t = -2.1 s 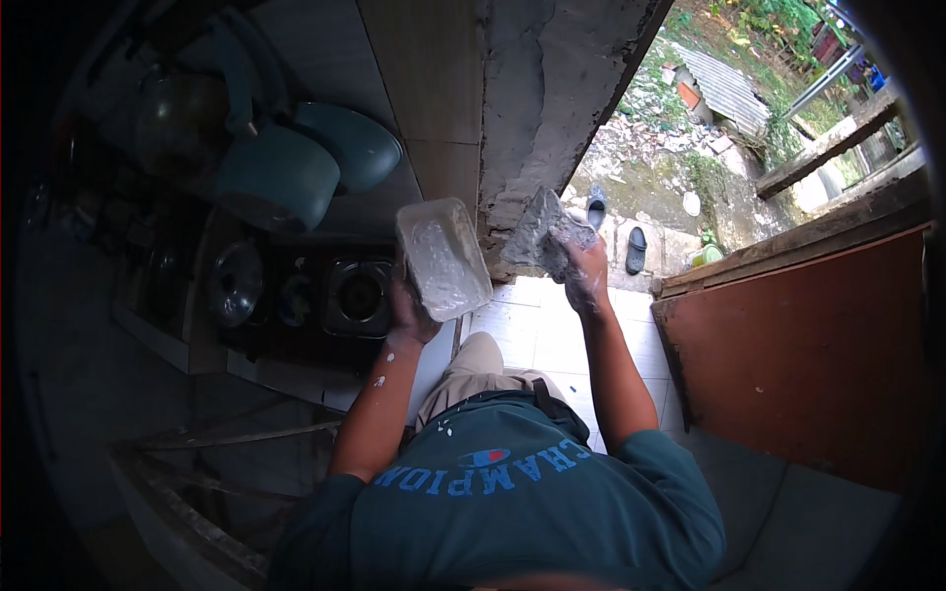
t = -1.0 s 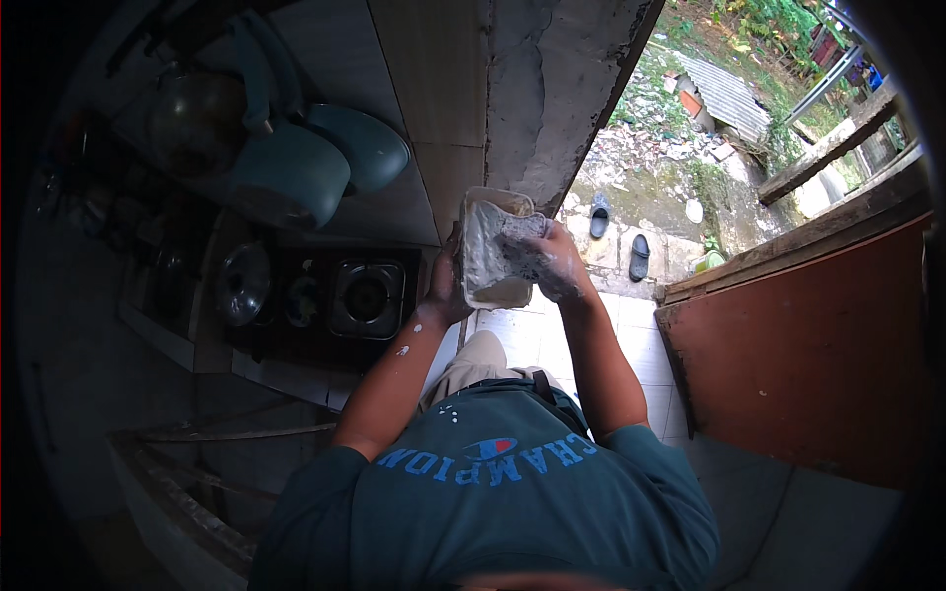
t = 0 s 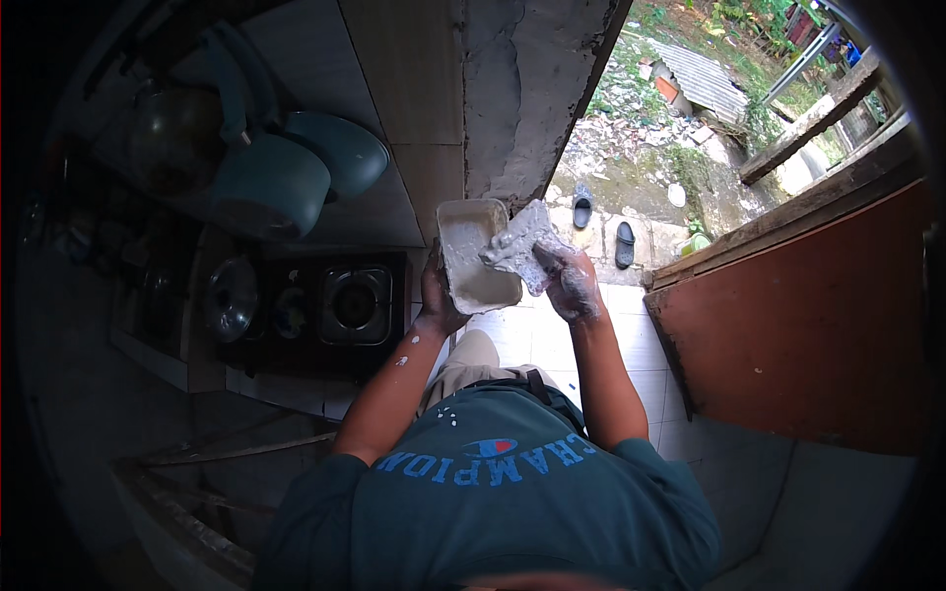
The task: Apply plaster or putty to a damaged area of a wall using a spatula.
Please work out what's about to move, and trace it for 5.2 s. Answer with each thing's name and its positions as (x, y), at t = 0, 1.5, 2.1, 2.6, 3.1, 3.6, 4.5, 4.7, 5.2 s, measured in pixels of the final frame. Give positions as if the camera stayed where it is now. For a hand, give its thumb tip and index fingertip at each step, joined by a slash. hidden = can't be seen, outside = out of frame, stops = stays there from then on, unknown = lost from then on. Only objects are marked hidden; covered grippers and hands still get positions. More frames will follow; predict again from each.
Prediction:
rectangular plastic putty container: (477, 256) (421, 272) (415, 273) (429, 258) (456, 242) (462, 239) (410, 278) (405, 278) (414, 268)
plaster-covered spatula: (526, 247) (516, 225) (520, 192) (496, 224) (529, 228) (524, 241) (522, 195) (530, 192) (503, 220)
left hand: (436, 242)/(480, 234) (381, 277)/(414, 259) (377, 278)/(407, 259) (391, 256)/(422, 241) (416, 236)/(452, 220) (417, 236)/(450, 222) (374, 278)/(401, 259) (369, 279)/(397, 261) (373, 267)/(403, 250)
right hand: (544, 245)/(534, 241) (520, 222)/(517, 218) (531, 186)/(527, 182) (513, 224)/(505, 221) (546, 224)/(541, 217) (537, 241)/(539, 247) (532, 184)/(536, 181) (542, 192)/(541, 187) (498, 217)/(498, 210)

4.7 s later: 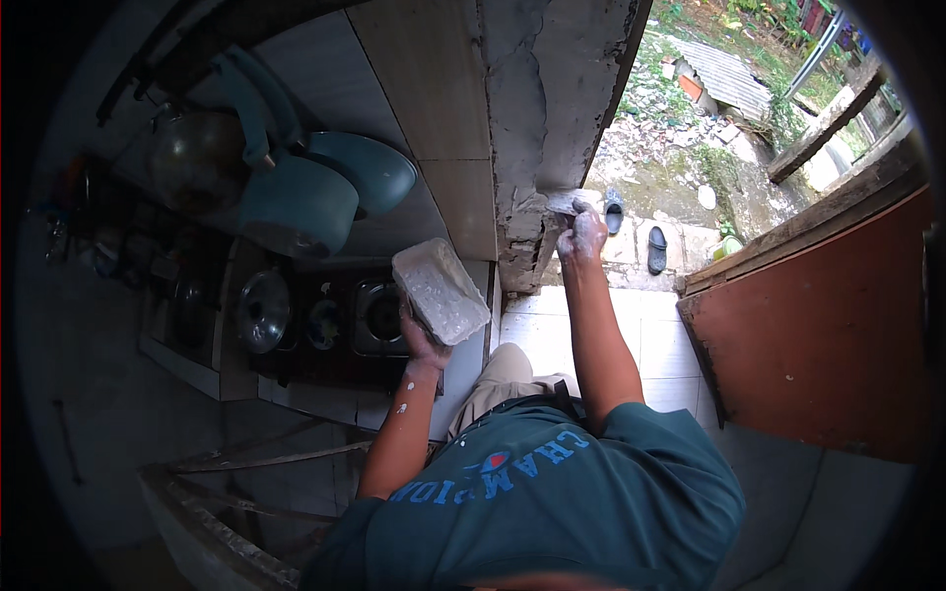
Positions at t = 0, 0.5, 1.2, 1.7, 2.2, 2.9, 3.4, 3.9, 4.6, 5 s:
rectangular plastic putty container: (440, 291) (449, 281) (453, 276) (443, 285) (444, 283) (444, 276) (448, 277) stops
plaster-covered spatula: (565, 202) (538, 231) (567, 224) (554, 222) (580, 200) (561, 237) (559, 221) (565, 235) (563, 217) (540, 228)
left hand: (404, 292)/(432, 273) (408, 280)/(438, 262) (413, 274)/(444, 259) (404, 283)/(434, 266) (407, 282)/(437, 266) (404, 276)/(433, 259) (408, 276)/(440, 260) (412, 275)/(443, 258) (406, 270)/(439, 254) (411, 265)/(443, 248)
right hand: (577, 202)/(575, 198) (533, 228)/(533, 221) (567, 229)/(561, 232) (561, 203)/(562, 201) (583, 201)/(580, 196) (562, 233)/(560, 230) (567, 213)/(568, 211) (568, 234)/(567, 232) (570, 220)/(567, 217) (547, 221)/(545, 217)

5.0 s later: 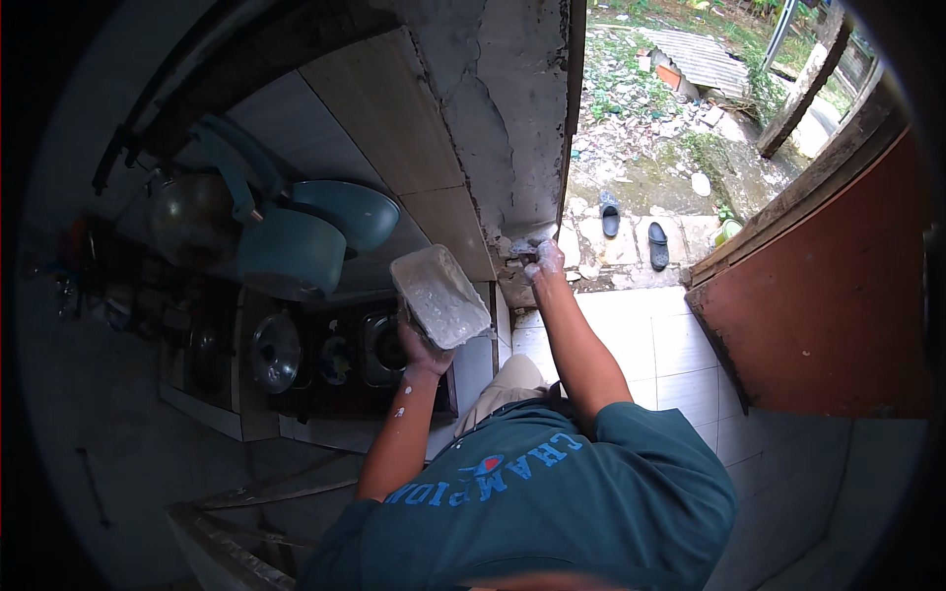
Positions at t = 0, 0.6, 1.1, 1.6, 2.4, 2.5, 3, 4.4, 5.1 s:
rectangular plastic putty container: (440, 297) (446, 289) (437, 301) (437, 287) (432, 302) (432, 304) (428, 304) (446, 275) (434, 288)
plaster-covered spatula: (528, 242) (541, 215) (522, 231) (548, 165) (538, 176) (521, 176) (505, 197) (541, 237) (541, 139)
left hand: (402, 296)/(432, 276) (410, 290)/(440, 271) (400, 306)/(430, 283) (400, 295)/(428, 271) (395, 309)/(422, 285) (392, 313)/(418, 288) (392, 312)/(419, 287) (407, 285)/(437, 259) (391, 300)/(420, 270)
right hand: (534, 234)/(531, 231) (550, 220)/(549, 219) (523, 228)/(523, 221) (564, 177)/(556, 174) (519, 199)/(530, 177) (498, 188)/(513, 165) (489, 218)/(499, 203) (550, 235)/(547, 229) (536, 131)/(543, 119)

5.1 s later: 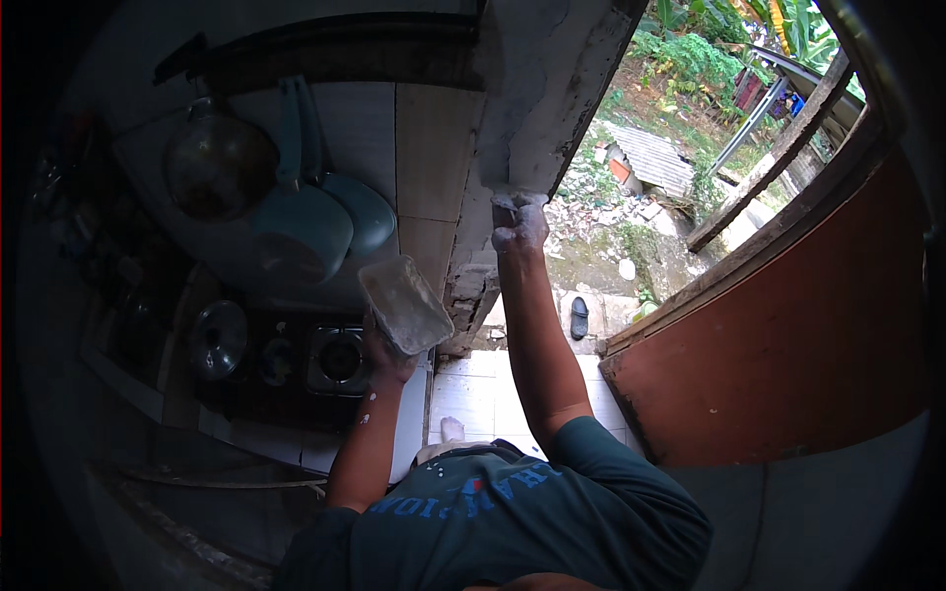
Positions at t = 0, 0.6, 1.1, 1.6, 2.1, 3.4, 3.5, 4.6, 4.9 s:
rectangular plastic putty container: (405, 304) (408, 303) (401, 299) (400, 302) (391, 300) (392, 296) (394, 298) (409, 269) (415, 259)
plaster-covered spatula: (516, 202) (546, 165) (505, 174) (482, 179) (540, 194) (559, 148) (555, 143) (567, 48) (538, 31)
right hand: (515, 195)/(521, 187) (531, 167)/(541, 157) (490, 182)/(498, 173) (477, 191)/(484, 188) (525, 199)/(532, 196) (540, 161)/(558, 141) (536, 157)/(556, 137) (561, 53)/(557, 55) (545, 39)/(551, 30)

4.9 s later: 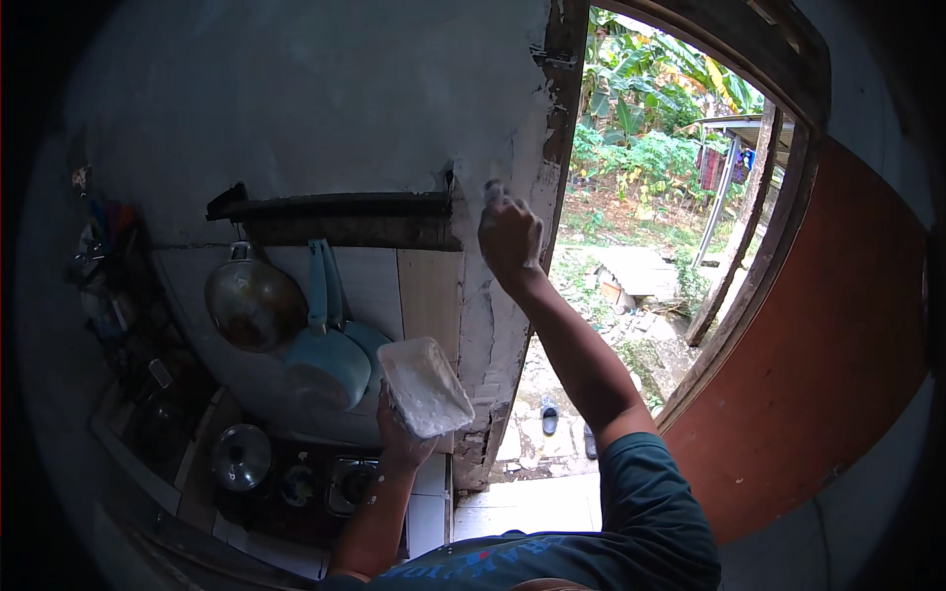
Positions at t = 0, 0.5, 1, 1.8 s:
rectangular plastic putty container: (424, 387) (388, 301) (375, 311) (394, 322)
plaster-covered spatula: (495, 194) (497, 99) (504, 82) (486, 95)
left hand: (384, 383)/(416, 365) (344, 302)/(380, 278) (325, 311)/(362, 285) (344, 323)/(378, 298)
right hand: (501, 200)/(505, 190) (505, 129)/(499, 120) (512, 101)/(502, 85) (500, 101)/(482, 99)

